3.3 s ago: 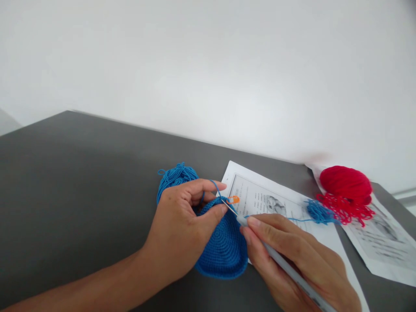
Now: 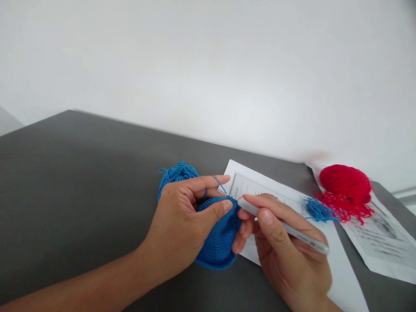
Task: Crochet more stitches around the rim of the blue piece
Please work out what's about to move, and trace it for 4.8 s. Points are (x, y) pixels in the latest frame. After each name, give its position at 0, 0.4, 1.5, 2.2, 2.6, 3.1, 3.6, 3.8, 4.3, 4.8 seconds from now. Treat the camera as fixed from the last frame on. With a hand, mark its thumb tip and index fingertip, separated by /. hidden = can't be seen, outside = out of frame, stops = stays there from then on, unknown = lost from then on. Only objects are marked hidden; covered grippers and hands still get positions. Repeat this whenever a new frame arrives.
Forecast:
blue crocheted piece with orange stitch marker: (218, 236) (214, 234) (199, 238) (193, 244) (190, 245) (206, 239) (216, 248) (216, 250) (214, 255) (210, 256)
grey crochet hook: (274, 222) (263, 251) (301, 256) (309, 258) (309, 262) (261, 208) (270, 213) (272, 214) (280, 219) (291, 227)
left hand: (235, 199)/(231, 178) (240, 197)/(229, 177) (236, 208)/(233, 186) (231, 219)/(226, 214) (228, 219)/(224, 219) (236, 211)/(231, 209) (250, 223)/(236, 210) (250, 225)/(240, 206) (250, 220)/(238, 193) (246, 221)/(237, 197)
right hand: (259, 213)/(249, 196) (243, 232)/(228, 211) (263, 245)/(250, 223) (268, 250)/(252, 233) (268, 253)/(252, 236) (267, 201)/(254, 198) (270, 208)/(260, 198) (272, 211)/(262, 199) (274, 220)/(260, 207) (282, 232)/(265, 217)

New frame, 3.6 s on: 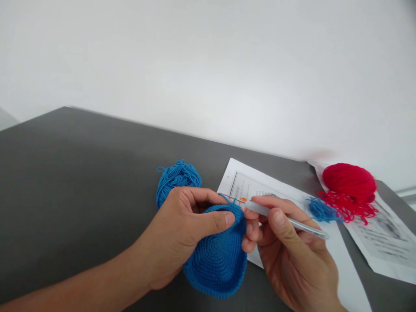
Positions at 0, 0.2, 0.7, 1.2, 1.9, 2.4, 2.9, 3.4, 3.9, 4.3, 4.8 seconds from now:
blue crocheted piece with orange stitch marker: (216, 252) (216, 254) (214, 259) (209, 259) (211, 251) (213, 236) (220, 241) (221, 241) (214, 233) (213, 235) (211, 231)
grey crochet hook: (274, 215) (276, 216) (285, 221) (297, 231) (305, 241) (299, 249) (267, 247) (281, 240) (270, 248) (268, 270) (284, 270)
left hand: (252, 226)/(237, 211) (252, 228)/(241, 207) (252, 223)/(239, 192) (248, 223)/(238, 197) (237, 215)/(236, 191) (225, 203)/(227, 184) (230, 204)/(236, 196) (240, 207)/(241, 190) (242, 196)/(227, 173) (248, 208)/(229, 172) (240, 198)/(231, 174)
right hand: (274, 210)/(263, 199) (276, 213)/(265, 200) (278, 223)/(263, 209) (287, 235)/(268, 219) (274, 235)/(259, 221) (262, 234)/(249, 219) (245, 230)/(232, 216) (254, 226)/(243, 210) (246, 229)/(235, 210) (249, 238)/(234, 225) (258, 240)/(238, 225)

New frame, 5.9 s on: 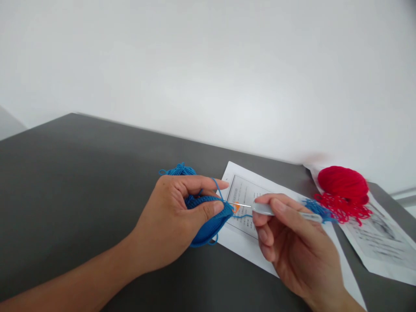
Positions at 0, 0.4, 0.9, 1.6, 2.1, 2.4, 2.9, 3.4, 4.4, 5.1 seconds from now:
blue crocheted piece with orange stitch marker: (208, 225) (216, 237) (209, 232) (203, 241) (197, 243) (196, 245) (194, 246) (196, 246) (213, 246) (213, 246)
grey crochet hook: (270, 210) (272, 237) (251, 264) (301, 256) (304, 258) (312, 254) (310, 266) (295, 225) (268, 210) (271, 212)
left hand: (226, 201)/(226, 194) (231, 203)/(223, 176) (240, 199)/(224, 171) (236, 210)/(231, 179) (234, 217)/(230, 187) (232, 222)/(231, 193) (232, 222)/(230, 194) (232, 222)/(233, 197) (245, 219)/(238, 190) (239, 217)/(226, 181)
right hand: (273, 203)/(261, 201) (250, 221)/(240, 207) (234, 234)/(224, 214) (268, 253)/(255, 223) (274, 260)/(257, 232) (280, 256)/(257, 232) (271, 260)/(255, 243) (294, 224)/(271, 213) (270, 207)/(255, 198) (272, 210)/(260, 200)

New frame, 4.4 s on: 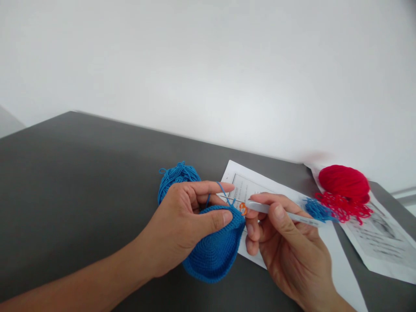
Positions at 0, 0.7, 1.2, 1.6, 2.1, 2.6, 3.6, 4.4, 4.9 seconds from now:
blue crocheted piece with orange stitch marker: (214, 245) (214, 246) (213, 255) (210, 260) (207, 259) (213, 245) (218, 235) (218, 242) (213, 235)
grey crochet hook: (270, 210) (274, 211) (279, 219) (282, 222) (291, 227) (294, 239) (283, 260) (278, 249) (268, 259)
left hand: (247, 219)/(239, 189) (241, 216)/(227, 180) (246, 226)/(226, 180) (245, 232)/(224, 180) (242, 223)/(223, 179) (230, 210)/(218, 170) (227, 198)/(217, 166) (242, 209)/(229, 175) (250, 205)/(229, 174)
right hand: (273, 206)/(257, 197) (274, 210)/(262, 199) (272, 220)/(259, 206) (275, 223)/(258, 212) (284, 229)/(265, 217) (263, 230)/(253, 216) (248, 231)/(241, 217) (255, 241)/(248, 215) unknown

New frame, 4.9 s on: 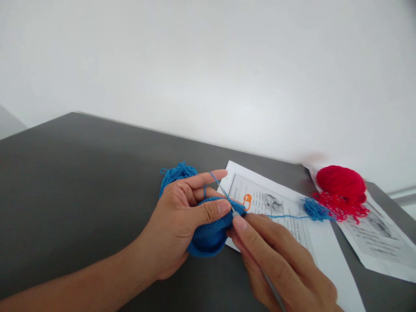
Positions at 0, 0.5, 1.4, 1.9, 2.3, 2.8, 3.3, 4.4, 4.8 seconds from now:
blue crocheted piece with orange stitch marker: (212, 231) (211, 230) (204, 226) (215, 229) (216, 236) (208, 238) (201, 244) (193, 247) (205, 239)
grey crochet hook: (265, 253) (256, 262) (291, 262) (269, 219) (266, 242) (276, 244) (299, 244) (303, 246) (266, 211)
left hand: (248, 202)/(228, 173) (243, 201)/(226, 170) (230, 202)/(227, 172) (234, 198)/(229, 170) (237, 198)/(229, 176) (242, 209)/(233, 178) (235, 215)/(233, 187) (231, 224)/(234, 208) (236, 210)/(234, 201)

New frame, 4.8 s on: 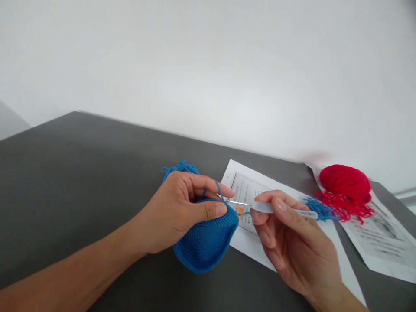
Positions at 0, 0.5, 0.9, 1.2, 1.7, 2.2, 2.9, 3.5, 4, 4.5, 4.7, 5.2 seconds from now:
blue crocheted piece with orange stitch marker: (205, 237) (215, 241) (214, 245) (214, 249) (211, 244) (213, 238) (216, 224) (213, 230) (212, 229) (211, 227) (207, 227) (207, 226)
grey crochet hook: (267, 208) (270, 209) (272, 212) (278, 216) (287, 224) (290, 228) (279, 238) (259, 255) (251, 259) (258, 258) (262, 257) (272, 257)
left hand: (236, 208)/(235, 199) (249, 213)/(239, 207) (249, 213)/(236, 189) (248, 213)/(236, 186) (241, 213)/(232, 187) (232, 206)/(229, 181) (224, 198)/(229, 177) (249, 193)/(234, 178) (240, 195)/(232, 177) (228, 197)/(231, 181) (226, 198)/(232, 184) (223, 201)/(226, 211)
right hand: (273, 201)/(261, 201) (268, 207)/(260, 197) (266, 212)/(258, 199) (270, 218)/(260, 202) (273, 227)/(261, 215) (264, 222)/(257, 209) (251, 221)/(237, 206) (253, 239)/(232, 225) (252, 246)/(222, 223) unknown

